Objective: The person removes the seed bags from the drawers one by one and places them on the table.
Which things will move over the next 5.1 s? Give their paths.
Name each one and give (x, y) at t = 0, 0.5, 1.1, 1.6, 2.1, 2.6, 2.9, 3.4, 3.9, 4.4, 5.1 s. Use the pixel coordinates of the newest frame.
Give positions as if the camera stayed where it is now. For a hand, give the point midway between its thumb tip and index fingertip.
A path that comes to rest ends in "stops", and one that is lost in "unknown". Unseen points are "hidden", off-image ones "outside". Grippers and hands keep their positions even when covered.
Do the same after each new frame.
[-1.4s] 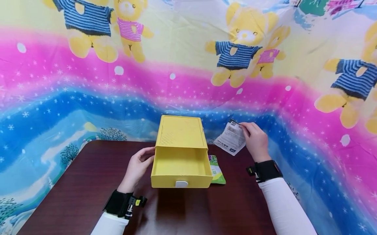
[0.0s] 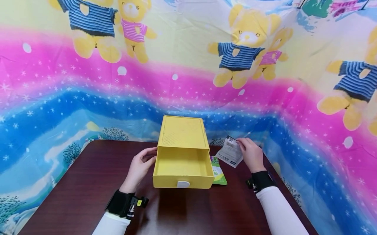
purple flower seed packet: (231, 152) (233, 154) (233, 156) (233, 158) (232, 159) (230, 160) (229, 161) (229, 165) (230, 167) stops
right hand: (237, 141) (239, 144) (238, 147) (237, 150) (238, 155) (236, 161) (235, 166) (234, 176) (234, 182) (235, 183) (233, 185)

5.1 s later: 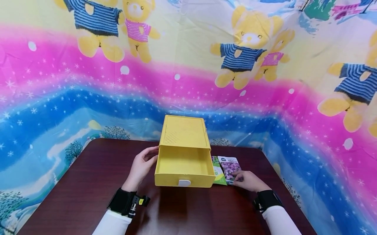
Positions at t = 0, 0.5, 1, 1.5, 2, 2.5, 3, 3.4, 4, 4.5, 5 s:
purple flower seed packet: (230, 169) (231, 169) (242, 164) stops
right hand: (233, 185) (229, 176) (215, 165) (210, 161) (210, 154) (210, 153) (212, 154) (211, 160) (211, 162) (211, 166) (211, 165)

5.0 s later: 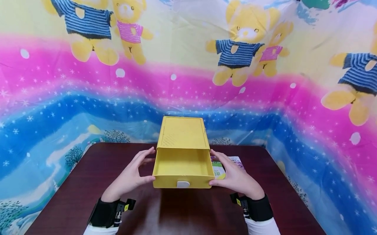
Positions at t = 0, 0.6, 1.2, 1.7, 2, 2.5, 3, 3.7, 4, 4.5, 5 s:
yellow plastic drawer: (183, 170) (184, 167) (184, 162) (183, 158) (183, 158) stops
right hand: (210, 166) (209, 163) (208, 156) (207, 154) (205, 154) (205, 153) (205, 154) (205, 155) (207, 152) (190, 169) (182, 177)

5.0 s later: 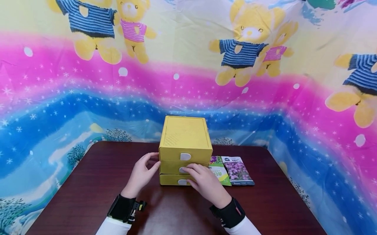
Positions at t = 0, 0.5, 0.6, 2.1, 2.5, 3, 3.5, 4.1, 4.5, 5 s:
yellow plastic drawer: (183, 168) (182, 169) (182, 169) (183, 173) (184, 175) (184, 178) (184, 180) (185, 182) stops
right hand: (184, 177) (185, 174) (185, 174) (184, 180) (184, 185) (184, 192) (185, 197) (185, 202) (186, 205) (185, 208)

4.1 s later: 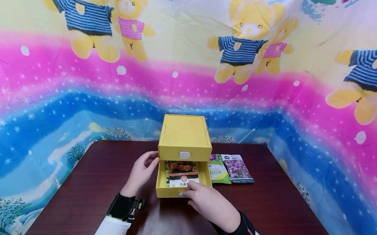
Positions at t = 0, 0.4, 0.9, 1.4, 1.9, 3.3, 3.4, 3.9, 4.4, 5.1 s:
orange marigold seed packet: (184, 174) (184, 174) (184, 174) (184, 174) (184, 174) (184, 174) (184, 174) (179, 179) (179, 180) (175, 176)
right hand: (185, 201) (185, 204) (184, 207) (184, 208) (184, 209) (194, 188) (193, 188) (192, 187) (190, 184) (188, 181)

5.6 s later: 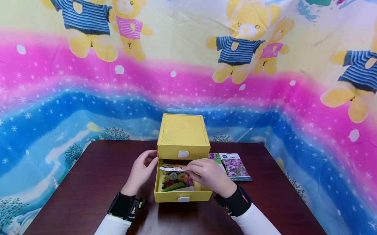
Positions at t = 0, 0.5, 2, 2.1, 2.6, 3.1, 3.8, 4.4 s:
orange marigold seed packet: (176, 168) (181, 166) (237, 138) (238, 138) (246, 137) (254, 142) (260, 156) (259, 160)
right hand: (186, 173) (194, 167) (259, 144) (260, 144) (263, 142) (268, 146) (272, 160) (272, 164)

